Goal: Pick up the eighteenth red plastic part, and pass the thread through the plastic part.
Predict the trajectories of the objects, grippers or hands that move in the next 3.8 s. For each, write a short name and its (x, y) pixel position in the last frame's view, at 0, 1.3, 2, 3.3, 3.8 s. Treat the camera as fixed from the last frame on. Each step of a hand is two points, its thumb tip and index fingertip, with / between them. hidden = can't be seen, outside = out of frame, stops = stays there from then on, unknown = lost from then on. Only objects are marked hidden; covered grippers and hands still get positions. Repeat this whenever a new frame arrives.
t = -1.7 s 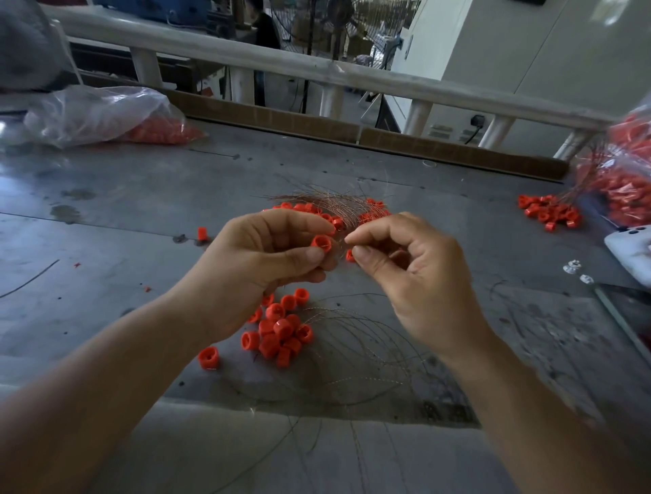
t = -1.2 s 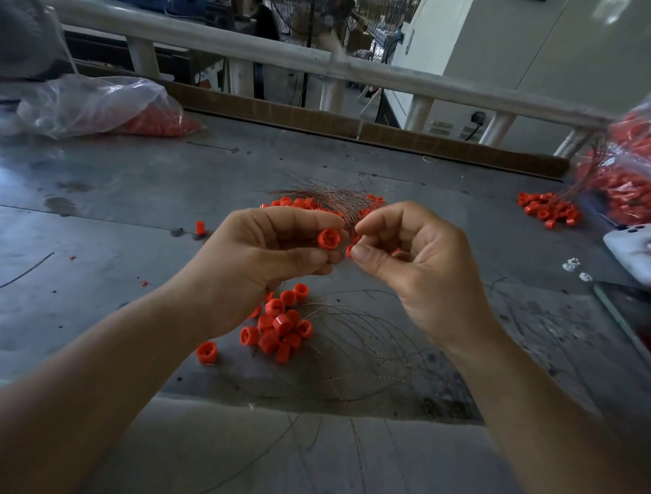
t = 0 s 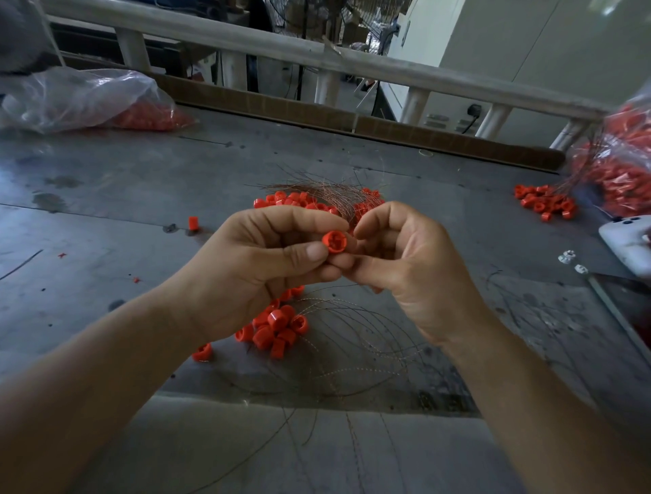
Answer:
red plastic cap: (335, 241) (326, 230) (322, 238) (327, 246) (328, 248)
small red plastic plug: hidden (421, 218) (360, 232) (336, 244) (334, 248)
thin twisted wire thread: (347, 250) (352, 256) (349, 267) (347, 278) (347, 282)
left hand: (324, 259)/(350, 235) (314, 248)/(340, 227) (316, 254)/(342, 235) (326, 261)/(349, 241) (327, 264)/(345, 242)
right hand: (327, 266)/(354, 237) (423, 213)/(408, 211) (356, 234)/(347, 223) (327, 255)/(328, 217) (327, 257)/(330, 219)

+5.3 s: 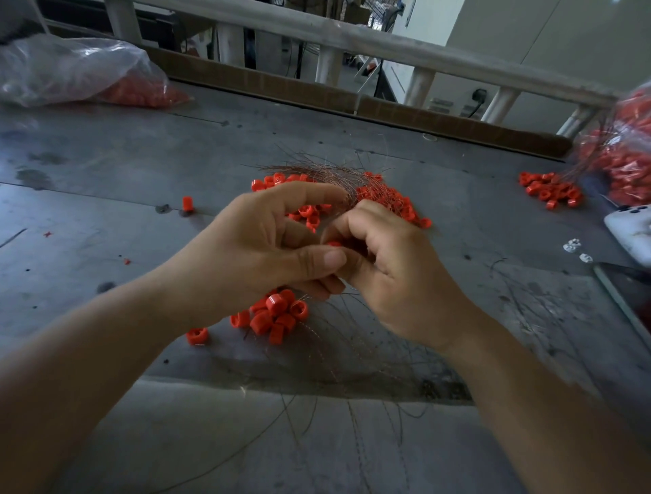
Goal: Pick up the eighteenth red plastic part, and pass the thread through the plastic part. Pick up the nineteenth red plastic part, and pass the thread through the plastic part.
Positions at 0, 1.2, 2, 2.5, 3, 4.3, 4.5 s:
thin twisted wire thread: (346, 297) (340, 221) (320, 272) hidden hidden hidden hidden
left hand: (350, 269)/(361, 195) (287, 203)/(295, 192) (304, 260)/(300, 259) (299, 227)/(309, 219) (310, 236)/(316, 240) (306, 248)/(314, 233) (307, 250)/(315, 234)
right hand: (312, 251)/(319, 251) (347, 237)/(342, 230) (319, 282)/(317, 260) (319, 293)/(300, 279) (306, 288)/(295, 276) (382, 223)/(375, 211) (380, 229)/(372, 221)

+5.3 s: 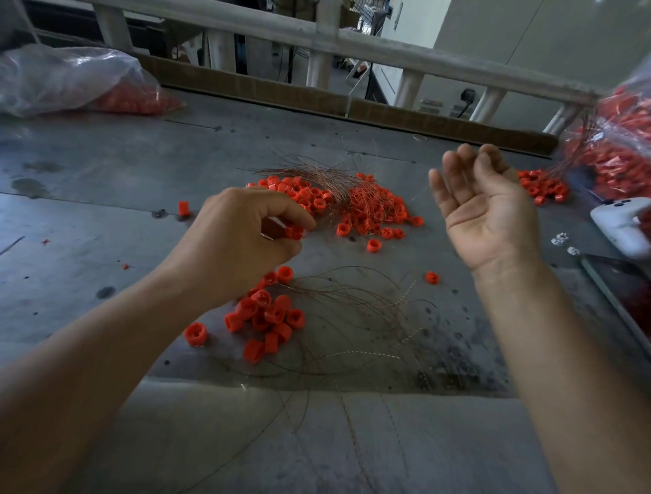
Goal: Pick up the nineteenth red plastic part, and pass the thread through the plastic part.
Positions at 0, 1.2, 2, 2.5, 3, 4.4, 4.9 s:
red plastic cap: (295, 232) (316, 220) (327, 224) (326, 219) (330, 224) (327, 219) (326, 220)
thin twisted wire thread: (468, 163) (337, 216) (340, 227) (345, 218) (351, 223) (361, 226) (355, 247)
left hand: (302, 243)/(322, 228) (319, 247)/(328, 216) (319, 247)/(348, 209) (313, 240)/(347, 210) (314, 248)/(349, 217) (314, 239)/(344, 217) (313, 240)/(344, 219)
right hand: (469, 157)/(482, 148) (343, 210)/(334, 211) (340, 229)/(337, 231) (346, 227)/(346, 221) (341, 231)/(362, 215) (369, 208)/(381, 210) (417, 221)/(413, 193)

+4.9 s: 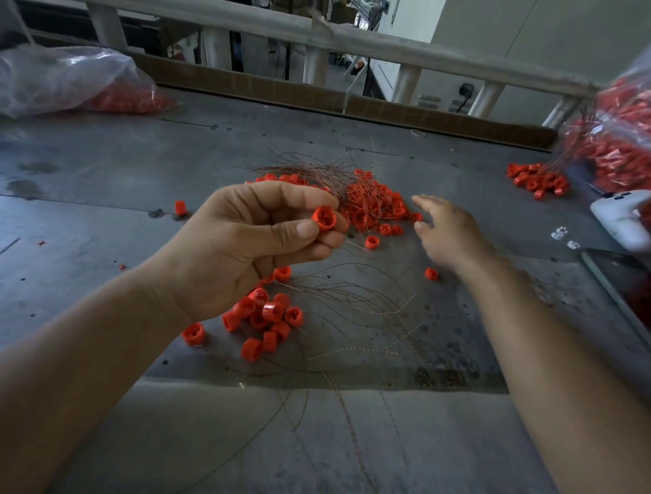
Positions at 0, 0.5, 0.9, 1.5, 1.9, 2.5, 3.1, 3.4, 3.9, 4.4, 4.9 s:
red plastic cap: (324, 218) (324, 223) (322, 226) (316, 226) (315, 227) (319, 230) (325, 233) (327, 234) (330, 246) (333, 239) (316, 215)
small red plastic plug: (417, 217) (393, 214) (360, 209) (335, 215) (324, 227) (326, 230) (330, 233) (332, 234) hidden hidden hidden
thin twisted wire thread: (354, 244) (355, 247) (345, 256) (337, 256) (335, 264) (336, 266) (335, 280) (336, 280) hidden hidden hidden
left hand: (311, 239)/(342, 216) (313, 243)/(341, 221) (309, 243)/(342, 221) (312, 242)/(335, 224) (312, 243)/(326, 217) (318, 247)/(333, 223) (322, 251)/(347, 234) (322, 251)/(347, 234) (322, 258)/(342, 227) (342, 261)/(350, 182) (331, 241)/(348, 206)
right hand: (417, 218)/(413, 189) (425, 191)/(418, 185) (366, 204)/(348, 199) (327, 227)/(326, 200) (314, 241)/(314, 210) (316, 240)/(315, 211) (319, 244)/(321, 209) (321, 242)/(320, 210) (310, 260)/(298, 226) (309, 249)/(319, 249) (302, 257)/(302, 223)

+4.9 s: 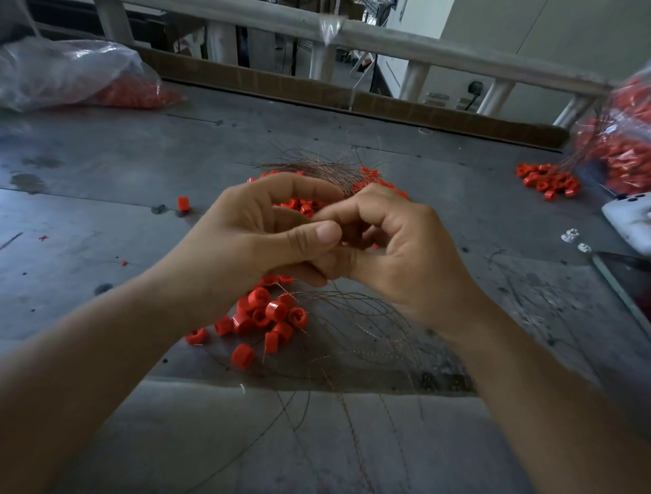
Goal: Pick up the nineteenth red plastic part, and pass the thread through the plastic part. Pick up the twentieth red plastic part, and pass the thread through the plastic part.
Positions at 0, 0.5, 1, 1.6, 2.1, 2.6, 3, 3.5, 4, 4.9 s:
red plastic cap: (318, 212) (297, 181) hidden hidden hidden hidden hidden hidden hidden hidden
thin twisted wire thread: hidden (323, 217) (344, 217) (313, 279) hidden hidden hidden hidden hidden hidden
red plastic cap: hidden hidden hidden (296, 218) (296, 218) (274, 230) (285, 216) (289, 219) (290, 217) (296, 226)
thin twisted wire thread: hidden hidden hidden hidden hidden hidden (372, 224) (433, 163) (431, 169) (407, 187)
left hand: (333, 239)/(352, 203) (290, 186)/(328, 163) (297, 231)/(304, 210) (299, 258)/(291, 263) (302, 240)/(317, 226) (273, 225)/(296, 220) (296, 222)/(313, 211) (301, 236)/(307, 217) (305, 234)/(306, 213) (310, 243)/(315, 222)
right hand: (304, 255)/(304, 221) (324, 243)/(312, 238) (343, 218)/(343, 229) (317, 286)/(318, 286) (360, 214)/(366, 229) (396, 184)/(396, 200) (381, 229)/(364, 213) (438, 156)/(443, 137) (469, 144)/(476, 131) (411, 177)/(419, 162)

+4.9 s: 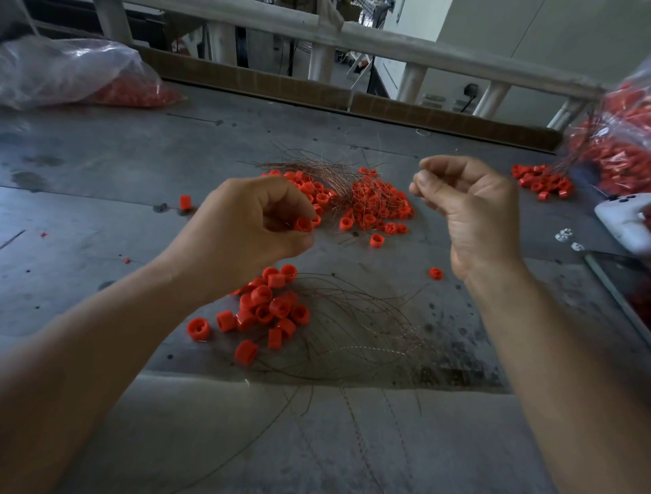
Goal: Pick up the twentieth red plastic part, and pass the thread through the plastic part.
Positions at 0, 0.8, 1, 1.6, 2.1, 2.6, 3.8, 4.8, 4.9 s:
red plastic cap: (303, 225) (310, 212) (319, 211) (327, 215) (332, 217) (336, 211) (335, 225) (326, 225) (323, 224)
small red plastic plug: (401, 229) (401, 229) (401, 229) hidden hidden hidden (421, 211) (346, 221) (344, 218)
thin twisted wire thread: (409, 187) (508, 127) (398, 171) (341, 214) (344, 217) (351, 218) (345, 265) (329, 270) (327, 270)
left hand: (314, 242)/(320, 221) (314, 236)/(327, 204) (316, 236)/(341, 203) (324, 244)/(344, 207) (316, 241)/(347, 200) (333, 238)/(353, 202) (321, 243)/(354, 214) (322, 242)/(345, 222) (320, 239)/(345, 216)
right hand: (412, 177)/(420, 163) (518, 117)/(520, 102) (396, 171)/(399, 153) (340, 215)/(336, 206) (344, 218)/(339, 207) (335, 233)/(358, 207) (412, 215)/(415, 205) (341, 233)/(330, 207) (338, 232)/(333, 205)

